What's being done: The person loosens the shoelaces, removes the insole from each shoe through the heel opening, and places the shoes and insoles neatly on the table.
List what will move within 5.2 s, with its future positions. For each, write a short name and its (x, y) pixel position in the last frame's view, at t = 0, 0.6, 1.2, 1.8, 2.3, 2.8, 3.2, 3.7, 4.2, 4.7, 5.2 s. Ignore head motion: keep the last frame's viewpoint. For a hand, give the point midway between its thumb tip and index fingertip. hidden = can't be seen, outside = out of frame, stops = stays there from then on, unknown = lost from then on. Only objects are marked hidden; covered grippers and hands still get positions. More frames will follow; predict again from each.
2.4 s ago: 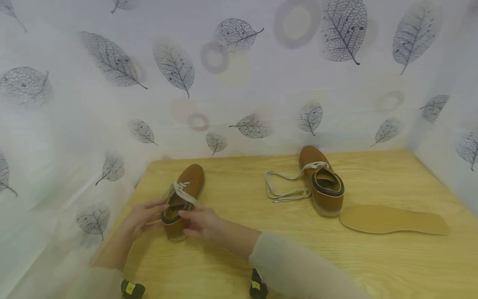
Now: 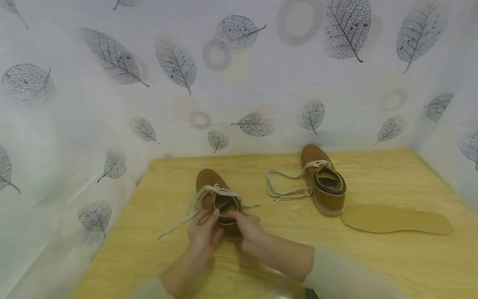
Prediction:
brown leather shoe: (220, 202) (222, 203) (223, 203) (227, 206) (232, 208) (237, 210) (245, 213) (255, 218) (268, 219) (276, 222) (275, 223)
white shoelace: (211, 191) (212, 191) (221, 190) (227, 192) (235, 195) (242, 198) (250, 201) (254, 207) (269, 210) (275, 211) (265, 212)
left hand: (213, 211) (218, 211) (215, 195) (224, 203) (232, 208) (240, 210) (249, 213) (250, 214) (264, 217) (265, 217) (248, 215)
right hand: (230, 213) (239, 212) (239, 214) (246, 213) (260, 213) (267, 211) (279, 214) (293, 216) (311, 215) (318, 217) (317, 219)

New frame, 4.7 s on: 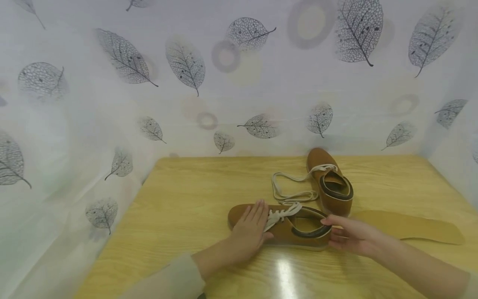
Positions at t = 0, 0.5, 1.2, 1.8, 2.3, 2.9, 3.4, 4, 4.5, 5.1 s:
white shoelace: (281, 213) (271, 214) (268, 213) (263, 209) (258, 209) (247, 211) (239, 216) (230, 224) (235, 224) (235, 224)
left hand: (270, 220) (253, 217) (242, 212) (212, 191) (192, 192) (149, 201) unknown

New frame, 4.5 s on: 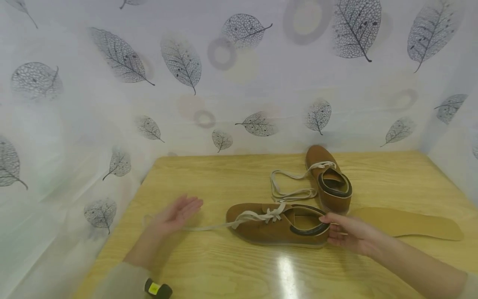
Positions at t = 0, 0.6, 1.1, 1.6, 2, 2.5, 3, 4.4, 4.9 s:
white shoelace: (226, 225) (226, 225) (226, 225) (248, 223) (256, 222) (262, 219) (261, 216) (227, 222) (226, 215)
left hand: (191, 197) (233, 190) (268, 195) (285, 207) (279, 202) (270, 182) (248, 172) (155, 178) (148, 185)

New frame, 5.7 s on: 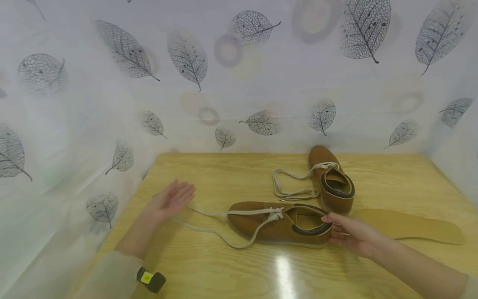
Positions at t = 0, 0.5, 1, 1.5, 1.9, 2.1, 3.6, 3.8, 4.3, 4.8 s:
white shoelace: (228, 214) (228, 214) (228, 214) (228, 214) (228, 214) (228, 214) (234, 212) (235, 212) (234, 212) (235, 208)
left hand: (182, 183) (209, 194) (240, 208) (269, 221) (281, 220) (278, 218) (282, 218) (277, 220) (277, 217) (255, 198)

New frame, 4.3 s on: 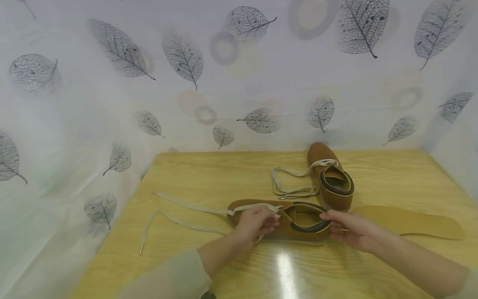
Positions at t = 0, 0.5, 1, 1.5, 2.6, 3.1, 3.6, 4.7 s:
white shoelace: (233, 211) (233, 207) (239, 198) (231, 196) (217, 207) (211, 214) (204, 222) (204, 222)
left hand: (275, 216) (253, 197) (228, 186) (201, 176) (152, 193) unknown

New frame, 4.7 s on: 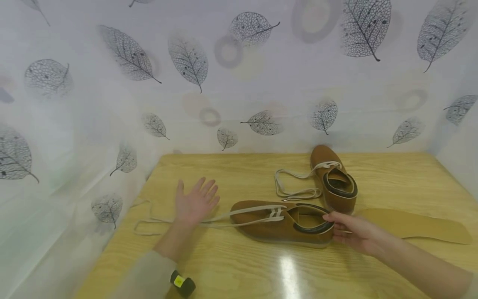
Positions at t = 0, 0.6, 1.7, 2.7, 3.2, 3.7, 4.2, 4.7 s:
left hand: (191, 179) (229, 179) (274, 213) (273, 214) unknown
right hand: (327, 220) (327, 220) (324, 222) (315, 221) (310, 228) unknown

